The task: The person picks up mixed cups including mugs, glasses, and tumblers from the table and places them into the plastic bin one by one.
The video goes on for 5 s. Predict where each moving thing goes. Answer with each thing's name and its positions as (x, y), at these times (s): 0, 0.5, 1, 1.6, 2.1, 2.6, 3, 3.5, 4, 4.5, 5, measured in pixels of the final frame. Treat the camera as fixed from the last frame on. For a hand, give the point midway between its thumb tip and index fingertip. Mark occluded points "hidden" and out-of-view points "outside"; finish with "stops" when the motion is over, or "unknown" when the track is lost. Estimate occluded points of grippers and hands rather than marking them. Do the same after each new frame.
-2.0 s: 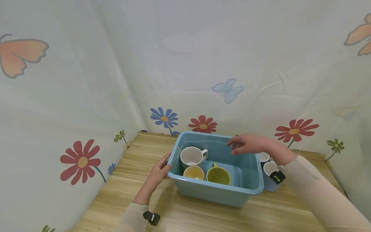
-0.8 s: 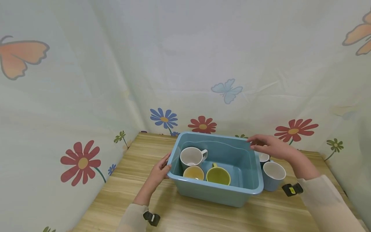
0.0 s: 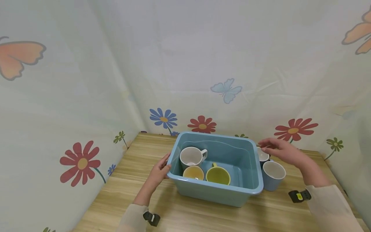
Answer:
right hand: (254, 147) (258, 154) (259, 159) (260, 162) (263, 163) (265, 165) (265, 167) (264, 168) stops

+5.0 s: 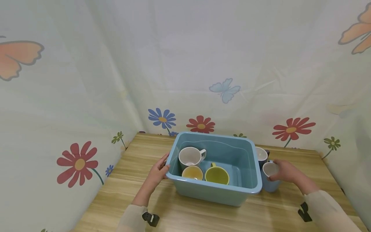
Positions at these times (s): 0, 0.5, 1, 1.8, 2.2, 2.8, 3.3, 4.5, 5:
light blue mug: (270, 177) (271, 177) (272, 177) (277, 176) (280, 170) (280, 159) (281, 157) (273, 139) (260, 139)
right hand: (264, 170) (265, 170) (267, 169) (272, 167) (274, 162) (275, 151) (275, 150) (267, 131) (254, 130)

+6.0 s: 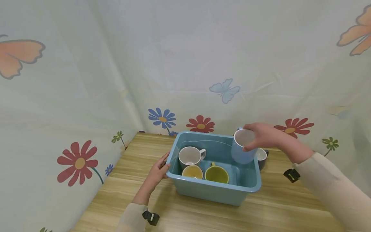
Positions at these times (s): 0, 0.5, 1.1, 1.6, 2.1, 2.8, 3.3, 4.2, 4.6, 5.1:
light blue mug: (244, 146) (241, 151) (239, 154) (237, 157) (237, 160) (236, 165) (236, 169) (237, 171) stops
right hand: (237, 140) (234, 143) (231, 147) (229, 150) (228, 154) (228, 159) (229, 163) (231, 169) (231, 169) (229, 169)

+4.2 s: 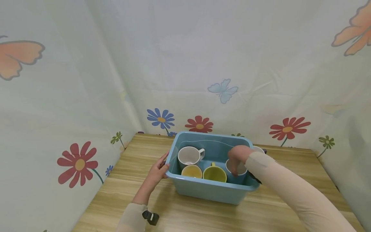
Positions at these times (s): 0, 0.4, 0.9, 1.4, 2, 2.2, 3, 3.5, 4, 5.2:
right hand: (230, 169) (230, 168) (227, 168) (227, 170) (227, 174) (227, 174) (227, 174) (228, 175) (227, 173) (227, 162)

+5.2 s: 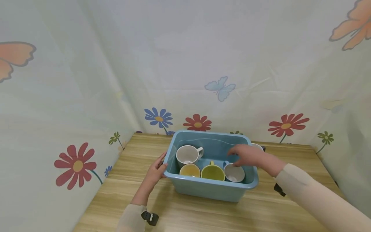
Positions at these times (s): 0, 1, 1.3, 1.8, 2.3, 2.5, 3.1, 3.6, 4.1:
right hand: (225, 160) (234, 149) (238, 147) (247, 142) (256, 142) (256, 144) (253, 146) (251, 146) (249, 149)

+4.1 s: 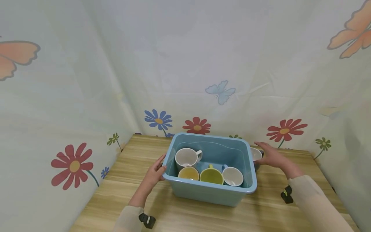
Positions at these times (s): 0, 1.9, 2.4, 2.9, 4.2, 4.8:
dark gray mug: (256, 159) hidden hidden (257, 159) (263, 156) (265, 151)

